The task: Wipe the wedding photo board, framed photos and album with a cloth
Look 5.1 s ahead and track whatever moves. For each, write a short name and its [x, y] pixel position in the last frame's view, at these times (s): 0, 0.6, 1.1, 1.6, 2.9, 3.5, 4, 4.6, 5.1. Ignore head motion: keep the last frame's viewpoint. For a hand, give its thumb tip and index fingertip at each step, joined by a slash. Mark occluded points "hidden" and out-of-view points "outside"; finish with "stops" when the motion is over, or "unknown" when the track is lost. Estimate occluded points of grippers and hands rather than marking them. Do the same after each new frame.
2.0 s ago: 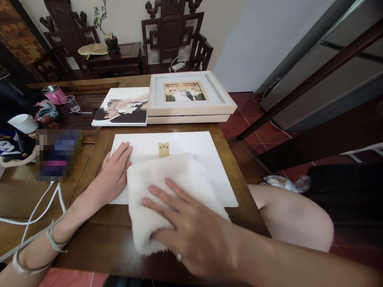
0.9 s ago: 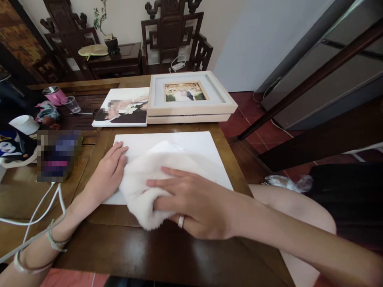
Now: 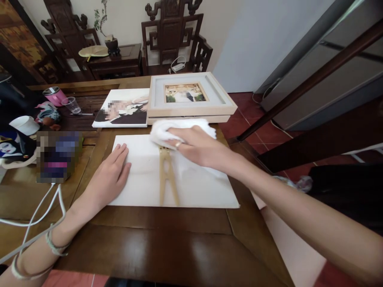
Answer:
white fluffy cloth: [184, 140] [210, 170] [204, 161] [202, 148] [220, 196] [217, 152] [219, 176] [221, 187] [204, 151]
right hand: [174, 140]/[171, 147] [220, 194]/[212, 207] [211, 187]/[198, 194] [215, 171]/[200, 176] [253, 233]/[230, 243] [228, 180]/[211, 179] [246, 209]/[226, 213] [238, 224]/[215, 231] [207, 175]/[186, 174]

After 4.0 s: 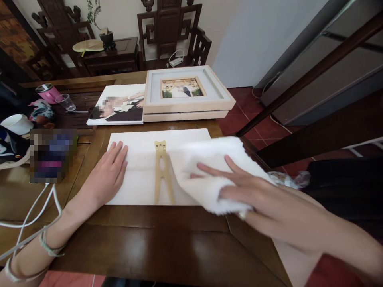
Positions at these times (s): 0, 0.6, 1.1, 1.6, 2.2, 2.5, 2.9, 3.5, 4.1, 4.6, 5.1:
white fluffy cloth: [215, 174] [218, 185] [201, 148] [201, 191] [175, 146] [179, 208] [166, 150] [167, 191] [145, 169] [162, 152] [134, 137]
left hand: [127, 164]/[128, 148] [127, 164]/[129, 148] [126, 164]/[129, 148] [127, 164]/[129, 148] [126, 164]/[128, 148] [126, 165]/[128, 148] [126, 164]/[129, 148] [123, 166]/[130, 148] [112, 148]/[114, 135] [123, 158]/[123, 144] [129, 165]/[132, 162]
right hand: [243, 207]/[223, 212] [234, 223]/[211, 230] [203, 173]/[183, 172] [209, 226]/[187, 232] [170, 170]/[151, 166] [166, 252]/[159, 253] [160, 175]/[142, 169] [168, 228]/[146, 226] [142, 200]/[124, 203] [177, 176]/[154, 179] [128, 151]/[118, 154]

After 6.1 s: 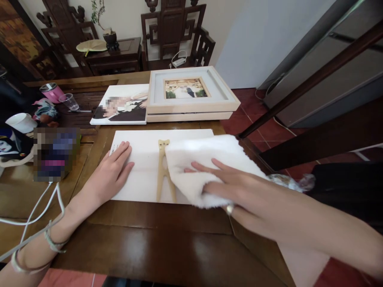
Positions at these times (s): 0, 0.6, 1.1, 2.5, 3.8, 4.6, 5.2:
white fluffy cloth: [211, 169] [223, 202] [205, 143] [220, 177] [215, 176] [201, 161] [184, 141]
right hand: [230, 199]/[205, 204] [240, 244]/[213, 250] [208, 167]/[189, 166] [249, 215]/[227, 219] [227, 212]/[205, 219] [205, 192]/[182, 189] [185, 164]/[163, 158]

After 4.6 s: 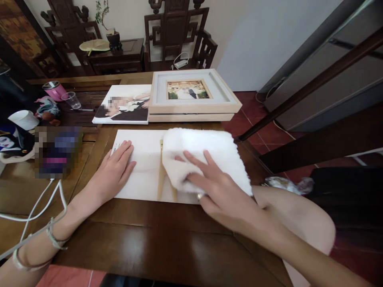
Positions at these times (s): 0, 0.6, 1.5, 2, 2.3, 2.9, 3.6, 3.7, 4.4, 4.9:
white fluffy cloth: [202, 161] [186, 142] [174, 159] [170, 143] [168, 185] [148, 161] [156, 139] [146, 136] [221, 187] [203, 143]
right hand: [206, 192]/[183, 188] [186, 164]/[164, 157] [162, 186]/[150, 181] [165, 168]/[147, 160] [149, 219]/[144, 212] [135, 187]/[126, 181] [148, 151]/[134, 152] [138, 149]/[124, 151] [236, 221]/[213, 225] [205, 167]/[185, 167]

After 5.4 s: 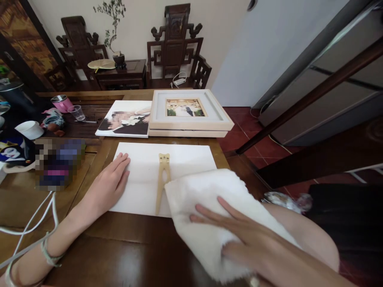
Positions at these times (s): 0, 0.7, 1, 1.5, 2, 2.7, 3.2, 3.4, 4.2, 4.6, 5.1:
white fluffy cloth: [199, 181] [197, 218] [184, 169] [179, 215] [172, 166] [172, 163] [172, 168] [168, 155] [163, 157] [167, 219] [168, 163]

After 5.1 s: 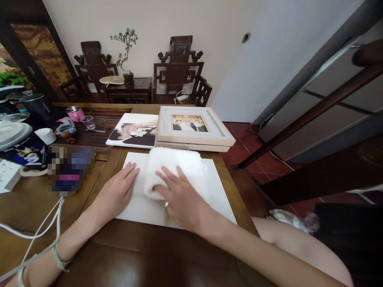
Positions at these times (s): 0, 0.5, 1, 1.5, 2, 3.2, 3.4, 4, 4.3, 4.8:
white fluffy cloth: [175, 174] [181, 176] [180, 227] [187, 171] [187, 192] [150, 189] [167, 234] [151, 161] [184, 165] [225, 222]
left hand: [131, 182]/[140, 170] [133, 181]/[140, 170] [133, 181]/[140, 170] [134, 181]/[140, 170] [133, 181]/[140, 170] [120, 161]/[125, 152] [127, 165]/[130, 155] [138, 180]/[145, 173] [138, 182]/[141, 172] [139, 182]/[140, 171]
right hand: [168, 201]/[154, 193] [186, 203]/[167, 196] [180, 268]/[163, 263] [185, 199]/[166, 190] [195, 218]/[176, 215] [143, 221]/[129, 213] [155, 272]/[143, 265] [142, 166]/[139, 170] [177, 165]/[173, 169] [245, 252]/[230, 259]

